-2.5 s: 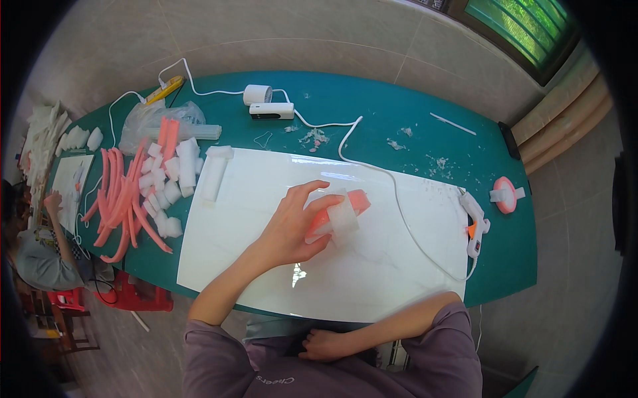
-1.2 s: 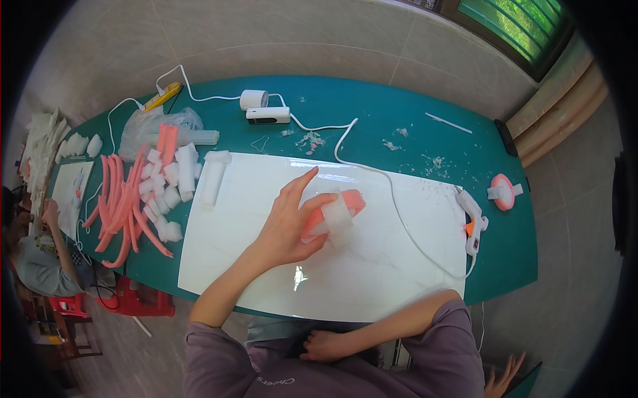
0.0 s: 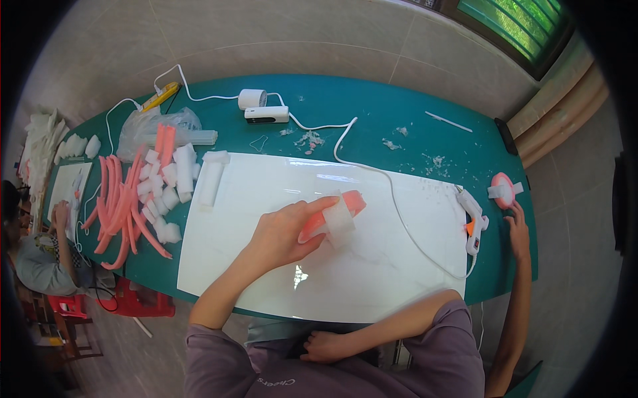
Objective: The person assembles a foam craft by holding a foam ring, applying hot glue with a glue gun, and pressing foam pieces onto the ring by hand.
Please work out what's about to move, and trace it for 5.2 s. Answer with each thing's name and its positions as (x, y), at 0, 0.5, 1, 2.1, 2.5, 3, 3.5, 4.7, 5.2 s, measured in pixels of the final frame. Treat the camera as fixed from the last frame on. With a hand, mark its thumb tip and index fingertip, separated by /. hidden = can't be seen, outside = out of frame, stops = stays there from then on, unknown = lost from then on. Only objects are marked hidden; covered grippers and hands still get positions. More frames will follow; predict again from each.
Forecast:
pink foam ring with white foam pieces: (333, 216) (333, 216) (331, 211) (384, 217) (488, 212) (516, 248) stops
left hand: (317, 239)/(325, 201) (320, 234)/(333, 198) (318, 232)/(329, 190) (317, 215)/(300, 164) (317, 212)/(303, 169) (314, 205)/(305, 166) (323, 209)/(323, 210) (320, 230)/(321, 226) (321, 230)/(326, 229)
right hand: (314, 360)/(310, 355) (315, 359)/(309, 355) (316, 359)/(309, 355) (414, 226)/(406, 218) (491, 236)/(486, 231) (533, 257)/(533, 263) (388, 213)/(396, 183) (331, 267)/(324, 221) (464, 238)/(476, 233)

